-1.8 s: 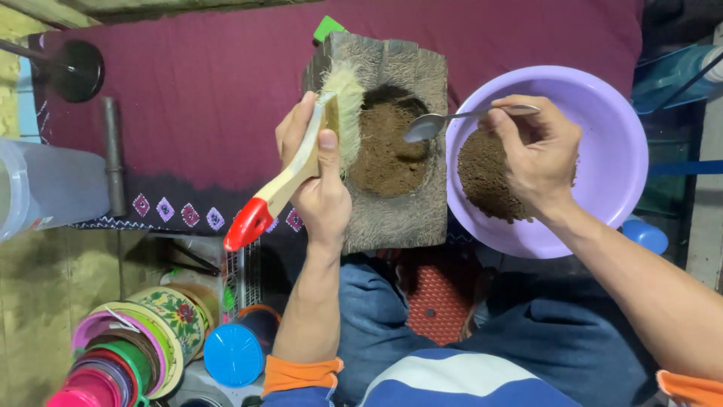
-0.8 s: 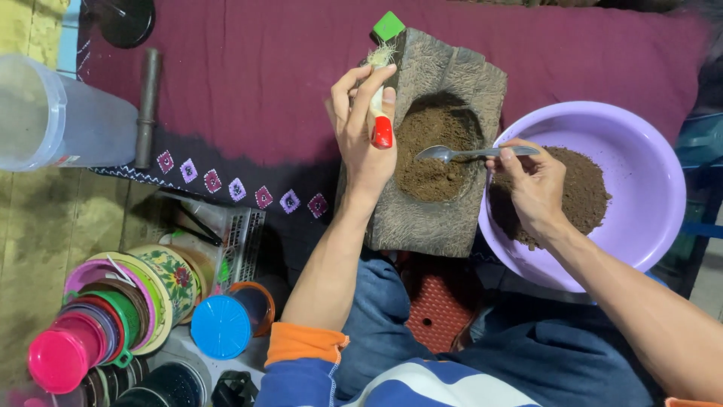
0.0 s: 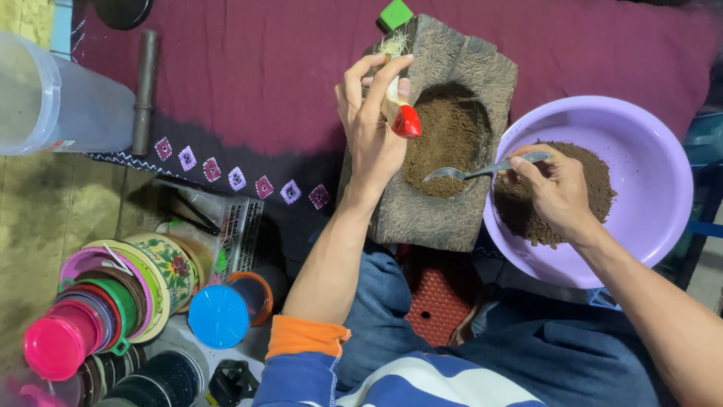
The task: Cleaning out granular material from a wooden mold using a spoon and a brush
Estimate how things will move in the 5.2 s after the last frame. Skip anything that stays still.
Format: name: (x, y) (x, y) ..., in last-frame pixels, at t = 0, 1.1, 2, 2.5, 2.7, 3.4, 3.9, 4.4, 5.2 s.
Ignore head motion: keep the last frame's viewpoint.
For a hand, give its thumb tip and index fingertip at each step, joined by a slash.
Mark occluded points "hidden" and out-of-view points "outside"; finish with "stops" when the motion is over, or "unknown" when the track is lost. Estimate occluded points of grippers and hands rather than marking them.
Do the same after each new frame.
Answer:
paintbrush with red-tipped wooden handle: (394, 95) (504, 189) (401, 115) (361, 124) (366, 113) (366, 109) (382, 89) (390, 89) (402, 93)
metal spoon: (486, 170) (643, 168) (627, 145) (522, 107) (492, 117) (509, 128) (478, 108) (499, 135) (513, 177)
left hand: (412, 88)/(412, 64) (495, 204)/(508, 190) (440, 100)/(428, 71) (390, 104)/(385, 71) (391, 97)/(392, 69) (390, 94)/(395, 68) (399, 79)/(403, 64) (408, 86)/(406, 76) (404, 99)/(399, 81)
right hand: (514, 165)/(507, 158) (688, 168)/(685, 160) (650, 153)/(659, 141) (531, 115)/(525, 104) (504, 136)/(490, 120) (537, 140)/(531, 140) (502, 131)/(496, 112) (476, 112)/(474, 92) (475, 117)/(480, 100)

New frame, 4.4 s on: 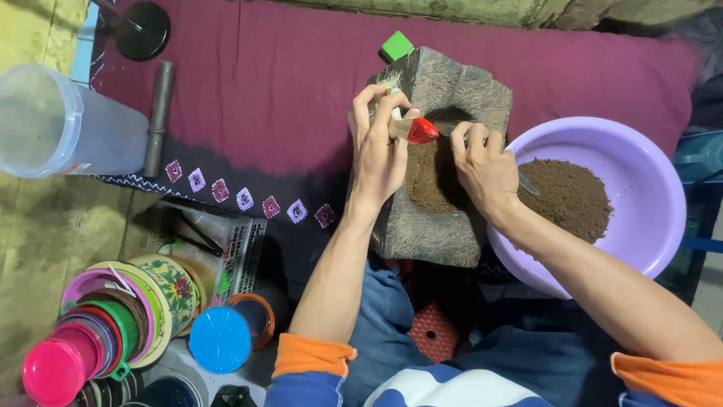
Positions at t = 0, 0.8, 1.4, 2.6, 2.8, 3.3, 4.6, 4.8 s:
metal spoon: (497, 161) (512, 199) (532, 192) (531, 183) (493, 178) (504, 214) (502, 207) (492, 208)
left hand: (415, 116)/(413, 108) (410, 128)/(407, 112) (408, 136)/(407, 86) (409, 128)/(410, 89) (407, 128)/(408, 87) (406, 131)/(408, 88) (403, 136)/(407, 95) (405, 139)/(407, 94)
right hand: (475, 140)/(473, 122) (474, 144)/(478, 129) (473, 150)/(477, 132) (479, 151)/(481, 139) (480, 168)/(478, 161) (481, 201)/(468, 201) (472, 195)/(470, 198) (467, 200)/(462, 202)

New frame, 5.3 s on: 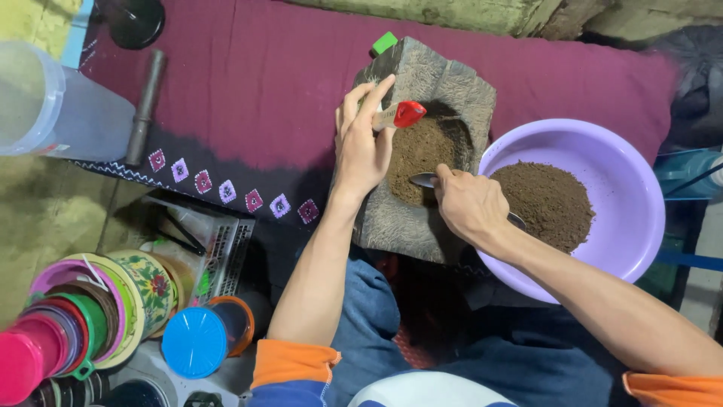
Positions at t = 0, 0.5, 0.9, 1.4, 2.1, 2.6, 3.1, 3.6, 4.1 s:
metal spoon: (463, 197) (456, 198) (454, 201) (456, 197) (445, 169) (466, 175) (454, 166) (506, 152) (476, 164)
left hand: (386, 129)/(389, 83) (385, 130)/(389, 82) (388, 125)/(392, 83) (393, 123)/(394, 84) (394, 127)/(395, 87) (391, 134)/(394, 90) (397, 129)/(400, 87) (409, 122)/(405, 88) (405, 125)/(406, 87)
right hand: (437, 182)/(450, 184) (424, 191)/(435, 188) (428, 187)/(440, 188) (428, 186)/(434, 189) (423, 154)/(431, 159) (438, 187)/(429, 182) (431, 184)/(410, 174) (484, 177)/(478, 175) (448, 199)/(450, 196)

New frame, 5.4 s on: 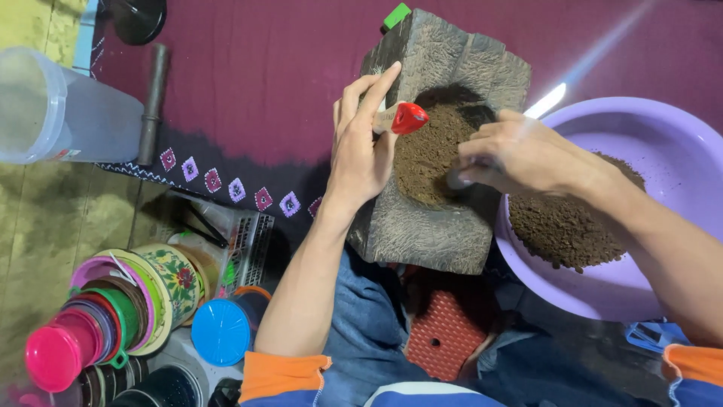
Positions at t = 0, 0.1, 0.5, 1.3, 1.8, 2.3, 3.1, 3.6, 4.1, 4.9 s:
paintbrush with red-tipped wooden handle: (384, 116) (384, 117) (382, 118) (380, 117) (380, 118) (382, 119) (388, 122) (388, 115) (386, 116) (345, 84)
metal spoon: (506, 136) (478, 147) (505, 136) (459, 153) (449, 143) (457, 141) (469, 175) (453, 167) (414, 155) (476, 190)
left hand: (394, 122)/(396, 71) (390, 123)/(396, 73) (397, 121)/(396, 73) (396, 119)/(396, 70) (395, 121)/(395, 72) (395, 120)/(396, 68) (405, 110)/(390, 62) (400, 121)/(385, 61) (385, 131)/(385, 60) (379, 62)/(362, 17)
right hand: (465, 183)/(472, 174) (445, 185)/(448, 176) (466, 189)/(469, 178) (419, 179)/(430, 175) (408, 145)/(401, 131) (420, 143)/(426, 134) (423, 186)/(425, 180) (413, 170)/(416, 164) (406, 154)/(414, 147) (430, 185)/(439, 177)

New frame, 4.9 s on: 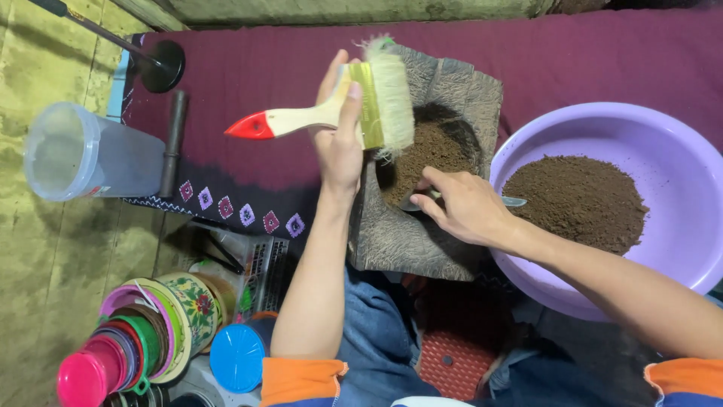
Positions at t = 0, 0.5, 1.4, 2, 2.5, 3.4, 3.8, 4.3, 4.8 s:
paintbrush with red-tipped wooden handle: (330, 113) (346, 115) (299, 115) (275, 132) (358, 131) (361, 134) stops
metal spoon: (463, 200) (461, 200) (464, 175) (475, 178) (416, 166) (459, 181) (489, 168) (485, 154) (483, 150)
left hand: (357, 92)/(341, 56) (374, 95)/(366, 61) (288, 96)/(287, 55) (295, 108)/(268, 73) (375, 116)/(374, 84) (376, 118)/(378, 88) stops
right hand: (419, 198)/(427, 190) (420, 200)/(427, 192) (432, 171)/(436, 164) (422, 176)/(434, 175) (403, 166)/(413, 164) (420, 198)/(425, 186) (455, 209)/(460, 204) (462, 205)/(456, 199) (468, 208)/(452, 195)

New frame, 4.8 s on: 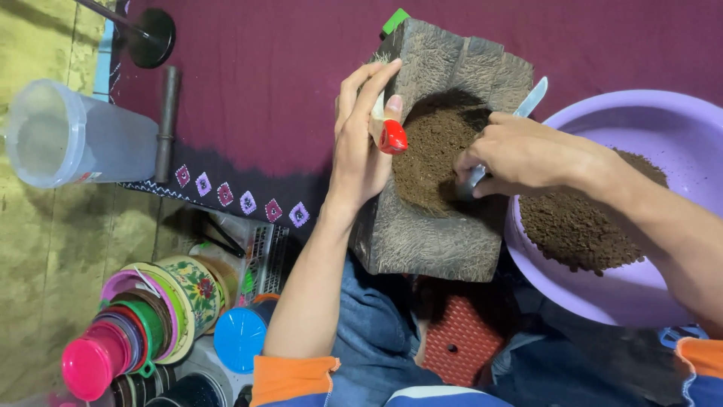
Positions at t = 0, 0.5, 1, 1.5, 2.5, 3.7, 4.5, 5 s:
metal spoon: (503, 138) (491, 167) (493, 166) (481, 135) (523, 133) (496, 104) (508, 140) (502, 164)
right hand: (483, 201)/(466, 186) (461, 216)/(457, 203) (456, 209)/(454, 196) (485, 138)/(481, 128) (545, 124)/(545, 110) (492, 104)/(499, 103) (502, 150)/(503, 142) (493, 170)/(491, 162)

